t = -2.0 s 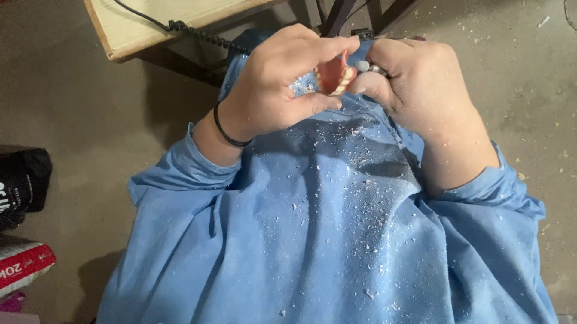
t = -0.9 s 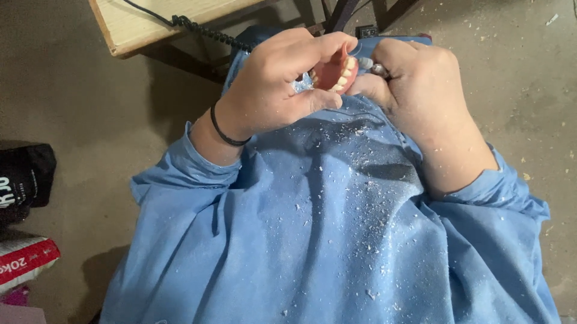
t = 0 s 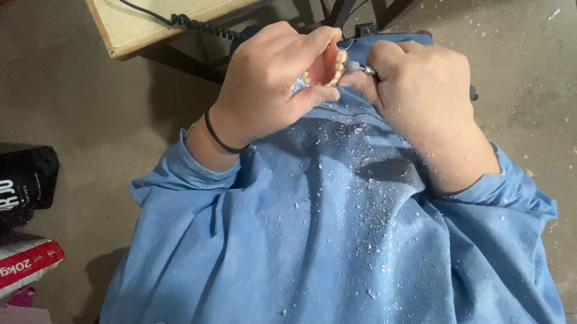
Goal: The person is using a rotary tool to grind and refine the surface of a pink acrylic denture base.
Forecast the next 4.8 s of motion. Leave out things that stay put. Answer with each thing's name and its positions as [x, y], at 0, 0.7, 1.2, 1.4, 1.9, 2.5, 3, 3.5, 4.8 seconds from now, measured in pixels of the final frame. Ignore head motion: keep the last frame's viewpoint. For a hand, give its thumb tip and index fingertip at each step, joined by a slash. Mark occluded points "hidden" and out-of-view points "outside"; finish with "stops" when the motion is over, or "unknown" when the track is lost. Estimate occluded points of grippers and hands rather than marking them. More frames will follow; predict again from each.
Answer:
pink acrylic denture: [326, 67] [328, 71] [336, 75] [338, 72] [340, 68] [340, 65] [340, 71] [340, 76] [334, 70]
corded rotary grinding handpiece: [375, 72] [377, 71] [380, 72] [374, 87] [374, 85] [373, 84] [371, 89] [381, 69] [373, 60]
left hand: [344, 88]/[335, 49] [346, 89]/[342, 49] [345, 99]/[351, 56] [347, 103]/[352, 57] [344, 110]/[346, 40] [342, 101]/[345, 43] [339, 105]/[348, 48] [339, 115]/[349, 52] [346, 100]/[341, 56]
right hand: [341, 72]/[393, 81] [341, 78]/[386, 80] [339, 92]/[382, 74] [340, 94]/[380, 85] [339, 104]/[377, 78] [340, 102]/[380, 73] [340, 110]/[382, 71] [337, 120]/[386, 64] [330, 98]/[383, 68]

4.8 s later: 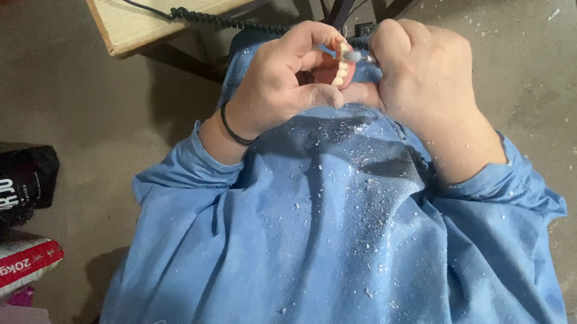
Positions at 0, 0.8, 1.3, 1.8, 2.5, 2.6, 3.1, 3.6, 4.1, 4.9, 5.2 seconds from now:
pink acrylic denture: [337, 69] [340, 69] [342, 70] [330, 69] [324, 62] [322, 61] [320, 53] [329, 64] [330, 59] [329, 53] [330, 58]
corded rotary grinding handpiece: [376, 59] [381, 53] [379, 73] [384, 68] [381, 69] [379, 70] [377, 67] [369, 75] [371, 74] [379, 68] [374, 71]
left hand: [349, 99]/[344, 55] [349, 105]/[348, 54] [344, 111]/[350, 52] [348, 114]/[337, 39] [347, 99]/[332, 38] [347, 100]/[330, 36] [351, 89]/[326, 29] [328, 56]/[326, 56] [326, 50]/[326, 50] [321, 43]/[317, 46] [323, 46]/[325, 50]
right hand: [332, 97]/[385, 67] [337, 100]/[388, 68] [343, 110]/[382, 71] [342, 99]/[400, 73] [337, 83]/[403, 74] [335, 82]/[406, 74] [335, 75]/[402, 74] [329, 81]/[389, 75] [327, 87]/[385, 77] [332, 79]/[394, 67] [329, 85]/[390, 75]

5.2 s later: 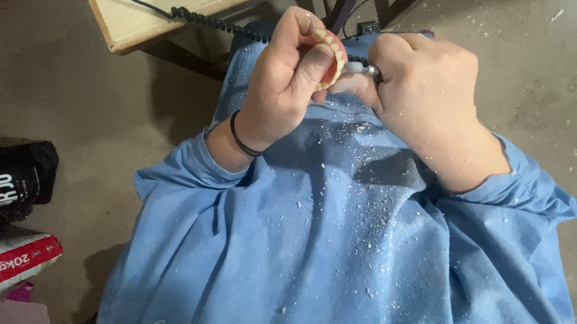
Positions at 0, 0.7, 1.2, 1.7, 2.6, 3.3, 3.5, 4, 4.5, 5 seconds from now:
pink acrylic denture: [332, 59] [331, 59] [335, 62] [334, 71] [337, 73] [332, 60] [331, 59] [329, 60] stops
corded rotary grinding handpiece: [376, 72] [376, 69] [374, 78] [375, 72] [373, 85] [368, 71] [366, 74] [366, 69] [357, 80] [356, 78]
left hand: [325, 47]/[326, 51] [328, 47]/[329, 52] [330, 48]/[331, 52] [335, 52]/[340, 64] [338, 54]/[344, 68] [328, 44]/[342, 39] [325, 43]/[340, 40] [321, 39]/[338, 37] [319, 35]/[338, 38] [313, 35]/[335, 40]
right hand: [330, 86]/[392, 76] [329, 83]/[391, 77] [328, 87]/[393, 76] [326, 105]/[380, 76] [328, 108]/[390, 73] [326, 92]/[378, 68] [323, 93]/[378, 62] [322, 92]/[376, 65] [318, 91]/[368, 70] [318, 95]/[370, 68]

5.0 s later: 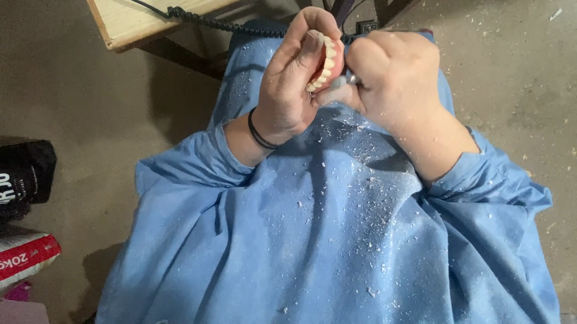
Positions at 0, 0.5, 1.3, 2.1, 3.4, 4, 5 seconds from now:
pink acrylic denture: [328, 64] [329, 66] [327, 64] [319, 53] [329, 72] [335, 71] [335, 78]
corded rotary grinding handpiece: [357, 79] [368, 63] [370, 69] [358, 70] [369, 70] [373, 63] [367, 83]
left hand: [315, 37]/[336, 41] [318, 37]/[338, 45] [323, 46]/[332, 39] [306, 32]/[320, 30] [332, 65]/[339, 44] [332, 63]/[343, 40] [334, 69]/[343, 48]
right hand: [319, 96]/[371, 69] [325, 100]/[374, 61] [326, 87]/[386, 74] [317, 82]/[370, 71] [327, 96]/[374, 66] [330, 100]/[379, 67] [334, 113]/[372, 75]

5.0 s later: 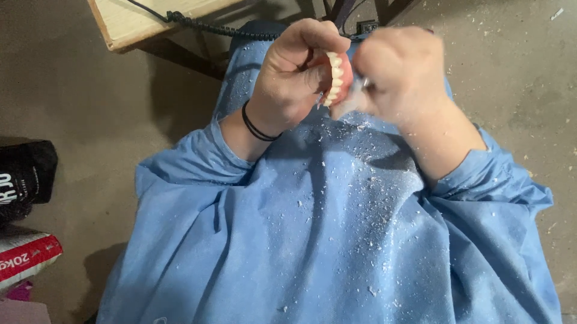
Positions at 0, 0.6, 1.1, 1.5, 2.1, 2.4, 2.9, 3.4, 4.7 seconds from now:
pink acrylic denture: [336, 77] [342, 79] [341, 65] [340, 57] [341, 56] [338, 55] [338, 68] [342, 77] [329, 66]
corded rotary grinding handpiece: [368, 83] [378, 63] [381, 59] [372, 78] [370, 77] [371, 74] [372, 75] [376, 66] [375, 66]
left hand: [335, 68]/[344, 48] [340, 70]/[350, 51] [341, 62]/[347, 32] [339, 57]/[345, 31] [342, 56]/[346, 32] [337, 55]/[344, 27] [340, 64]/[345, 36] [341, 67]/[352, 45] [327, 52]/[341, 37]
right hand: [335, 112]/[373, 75] [337, 118]/[392, 63] [334, 120]/[386, 57] [328, 109]/[389, 71] [329, 107]/[387, 67] [331, 100]/[383, 68] [333, 121]/[383, 66] [331, 125]/[386, 73] [336, 83]/[390, 68]

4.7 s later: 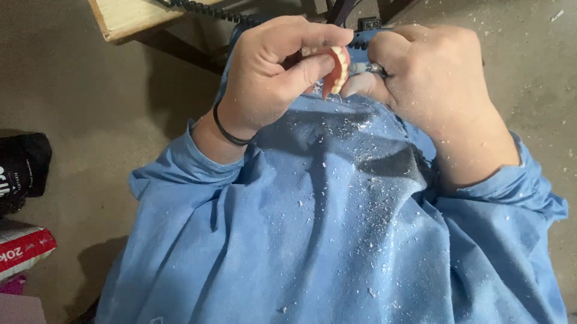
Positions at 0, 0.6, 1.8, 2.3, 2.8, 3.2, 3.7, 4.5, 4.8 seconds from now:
pink acrylic denture: [334, 69] [330, 58] [336, 50] [348, 64] [348, 61] [350, 84] [345, 91] [360, 68] [362, 74]
corded rotary grinding handpiece: [380, 69] [374, 74] [377, 74] [373, 83] [373, 81] [376, 80] [379, 79] [411, 92] [401, 106]
left hand: [333, 54]/[348, 41] [326, 44]/[339, 28] [331, 44]/[331, 23] [346, 61]/[346, 38] [347, 58]/[345, 31] [352, 72]/[353, 58] [354, 79]/[345, 74] [360, 75]/[362, 40] [369, 114]/[377, 43]
right hand: [340, 85]/[394, 71] [332, 90]/[390, 78] [347, 92]/[377, 64] [348, 110]/[372, 80] [355, 103]/[373, 80] [341, 120]/[380, 79] [353, 118]/[381, 69] [355, 94]/[365, 80] [367, 99]/[370, 88]

